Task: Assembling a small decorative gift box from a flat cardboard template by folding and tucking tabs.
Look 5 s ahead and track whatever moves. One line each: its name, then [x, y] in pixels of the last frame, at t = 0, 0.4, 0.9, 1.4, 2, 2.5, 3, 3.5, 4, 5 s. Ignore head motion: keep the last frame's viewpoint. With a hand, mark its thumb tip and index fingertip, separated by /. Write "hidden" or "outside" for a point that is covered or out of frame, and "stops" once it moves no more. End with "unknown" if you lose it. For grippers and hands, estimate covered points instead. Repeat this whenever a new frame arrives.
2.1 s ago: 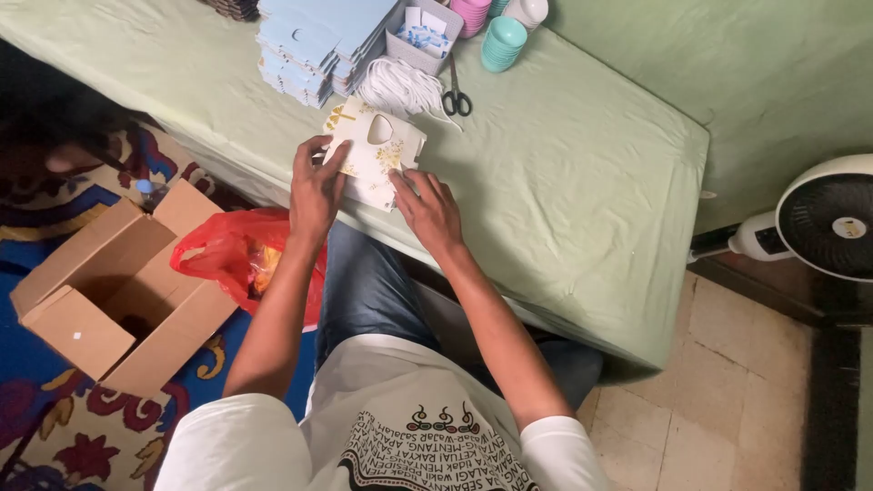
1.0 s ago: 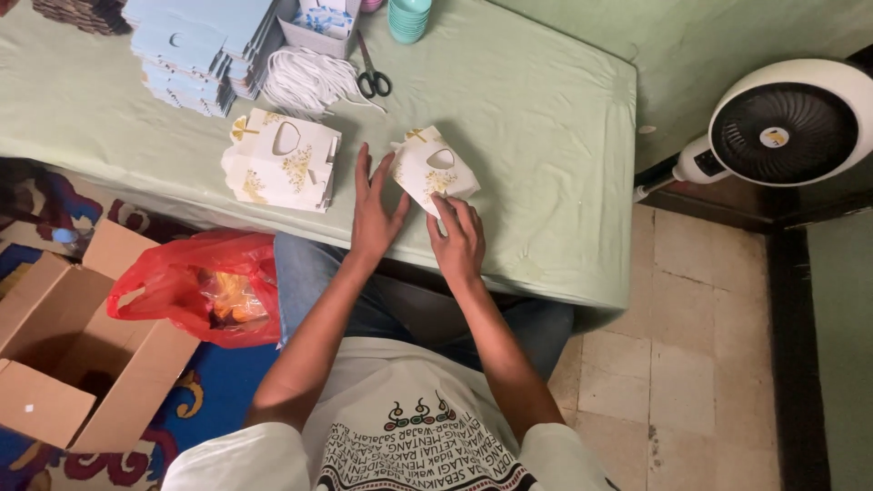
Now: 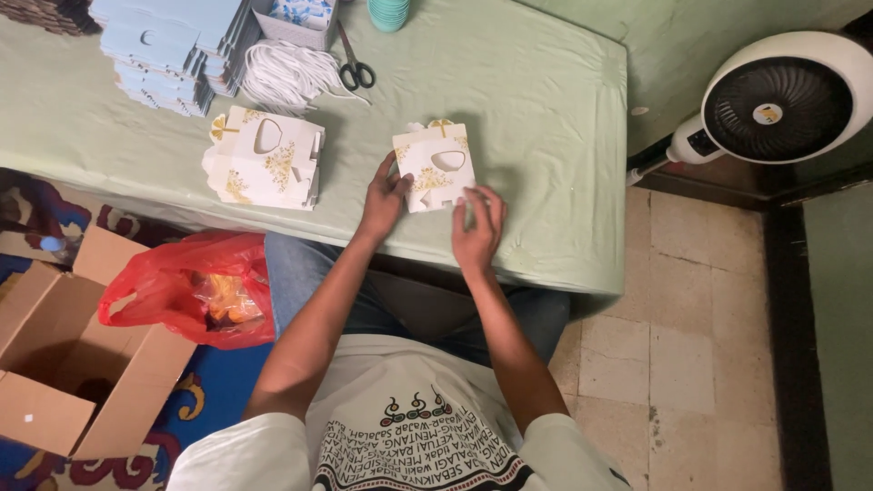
left hand: [413, 174]/[397, 152] [416, 179]/[403, 155] [446, 176]/[407, 147] [444, 168]/[415, 151] [424, 169]/[417, 155] [411, 198]/[421, 157] [426, 204]/[433, 167] [433, 208]/[433, 170] [429, 204]/[429, 171] [426, 207]/[429, 171]
right hand: [462, 200]/[463, 189] [471, 193]/[478, 179] [460, 198]/[479, 177] [434, 215]/[470, 172] [455, 204]/[470, 175] [454, 204]/[468, 174] [454, 206]/[467, 175] stops

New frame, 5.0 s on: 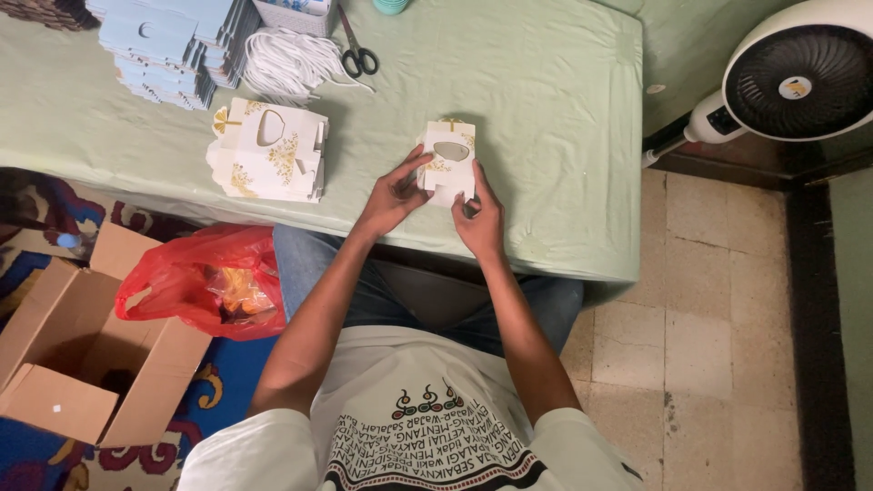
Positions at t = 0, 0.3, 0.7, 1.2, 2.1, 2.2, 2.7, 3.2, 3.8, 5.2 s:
white and gold cardboard gift box: [447, 162] [449, 161] [449, 159] [450, 159] [447, 158] [447, 158] [445, 159] [446, 160] [448, 162] [438, 179]
left hand: [432, 194]/[434, 156] [433, 202]/[434, 157] [434, 194]/[426, 151] [439, 196]/[426, 168] [434, 189]/[422, 154] [433, 189]/[422, 153] [427, 187]/[427, 155] [426, 188]/[428, 158] [429, 185]/[432, 157] [441, 215]/[421, 144]
right hand: [458, 197]/[475, 160] [458, 196]/[478, 159] [457, 196]/[475, 160] [457, 195]/[477, 158] [455, 199]/[473, 160] [455, 199]/[472, 161] [465, 200]/[470, 164] [455, 192]/[472, 162] [457, 192]/[465, 169] [448, 211]/[456, 193]

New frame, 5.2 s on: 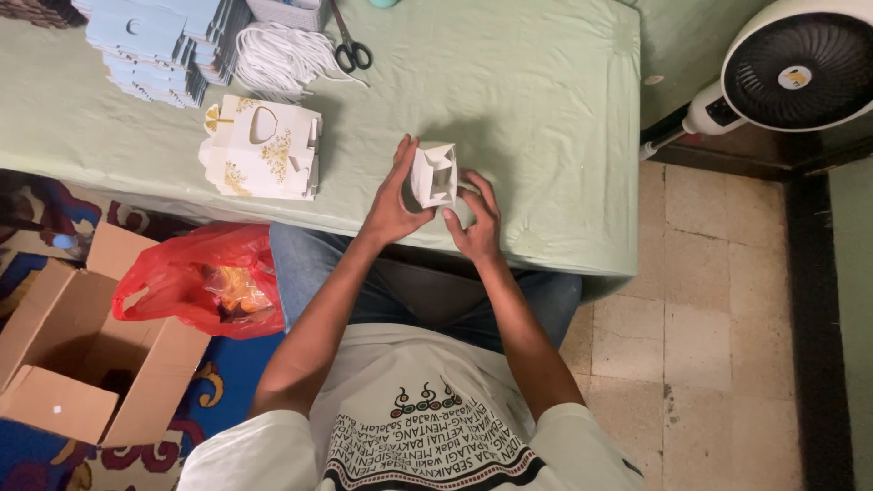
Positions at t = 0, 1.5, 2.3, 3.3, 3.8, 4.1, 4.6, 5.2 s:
white and gold cardboard gift box: [434, 175] [446, 187] [448, 188] [447, 182] [441, 173] [447, 167] stops
left hand: [437, 211]/[415, 139] [431, 173]/[445, 165] [447, 182]/[447, 155] [446, 187]/[434, 159] [435, 182]/[442, 175] [448, 185]/[459, 172] [451, 189]/[454, 175] [453, 183]/[451, 167]
right hand: [444, 207]/[451, 188] [452, 195]/[466, 175] [449, 193]/[466, 174] [449, 184]/[468, 166] [444, 198]/[452, 165] stops

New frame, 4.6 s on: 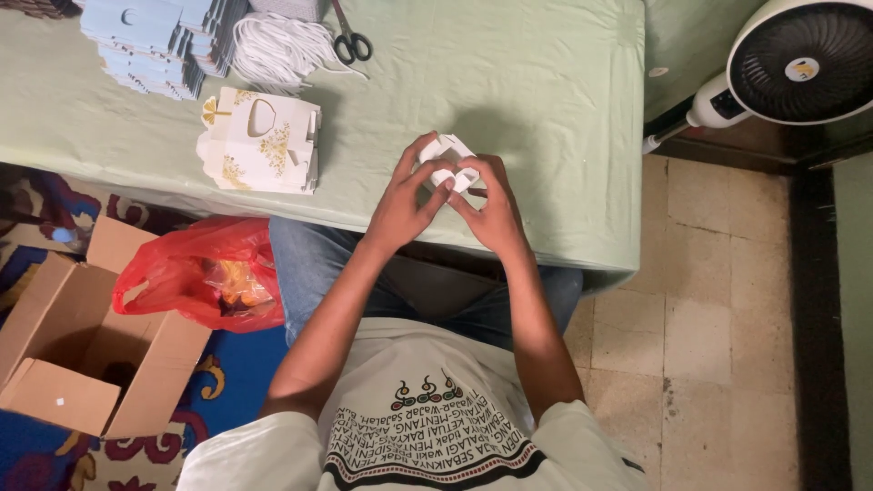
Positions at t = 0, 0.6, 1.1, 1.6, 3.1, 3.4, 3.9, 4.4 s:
left hand: [452, 184]/[455, 170] [454, 177]/[452, 161] [443, 170]/[441, 158] [438, 161]/[428, 147] [439, 161]/[438, 142] stops
right hand: [445, 194]/[459, 164] [451, 191]/[458, 161] [459, 182]/[464, 154] [474, 169]/[478, 152] [463, 171]/[475, 151] [464, 169]/[472, 148] [465, 164]/[468, 149] [475, 164]/[472, 150]

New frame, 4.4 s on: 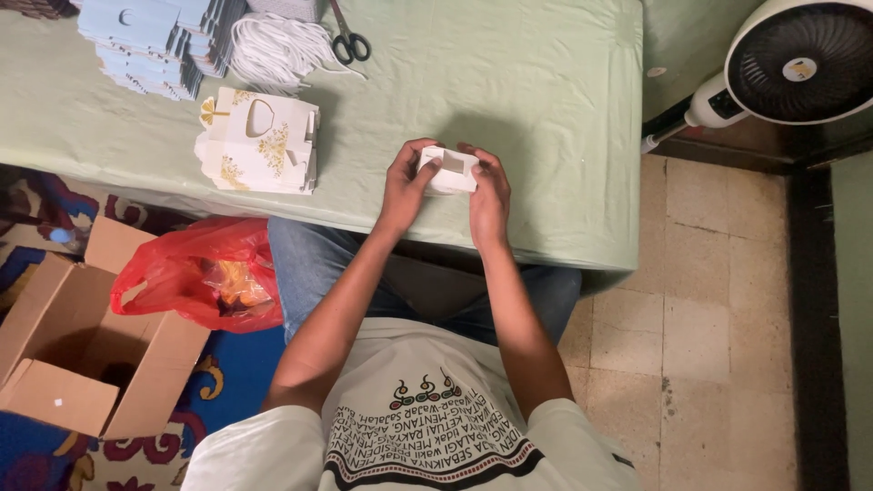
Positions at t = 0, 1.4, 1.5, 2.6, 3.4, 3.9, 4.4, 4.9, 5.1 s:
left hand: [439, 161]/[438, 143] [440, 160]/[442, 142] [440, 160]/[441, 141] [433, 164]/[428, 159] [421, 160]/[438, 151] [413, 171]/[451, 153] [432, 163]/[447, 152] [437, 171]/[454, 170] [447, 179]/[456, 173]
right hand: [473, 162]/[470, 148] [460, 160]/[467, 146] [461, 160]/[468, 145] [442, 168]/[452, 158] [444, 171]/[443, 164] [439, 173]/[447, 160] [459, 169]/[467, 155] [450, 176]/[457, 157] [460, 180]/[452, 155]

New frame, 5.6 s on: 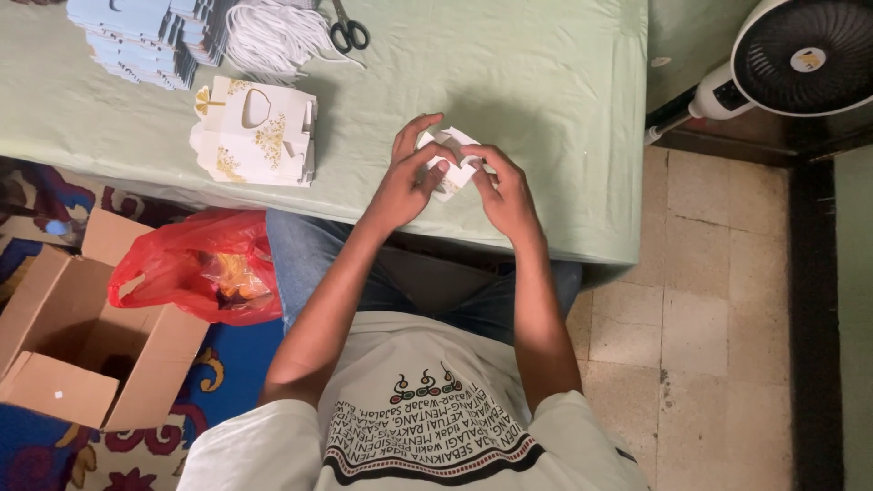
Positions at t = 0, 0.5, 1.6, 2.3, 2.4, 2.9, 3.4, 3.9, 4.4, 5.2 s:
left hand: [447, 161]/[455, 161] [459, 189]/[432, 132] [428, 161]/[445, 155] [449, 178]/[442, 147] [445, 174]/[435, 144] [428, 149]/[424, 146] [425, 141]/[419, 151] [431, 158]/[429, 143] [431, 148]/[431, 129] [433, 148]/[432, 149]
right hand: [477, 168]/[462, 150] [469, 172]/[475, 152] [453, 180]/[464, 154] [468, 169]/[461, 156] [472, 167]/[467, 158] [463, 172]/[470, 141] [478, 166]/[451, 150] [477, 165]/[450, 151] [477, 172]/[445, 159] [445, 177]/[445, 171]

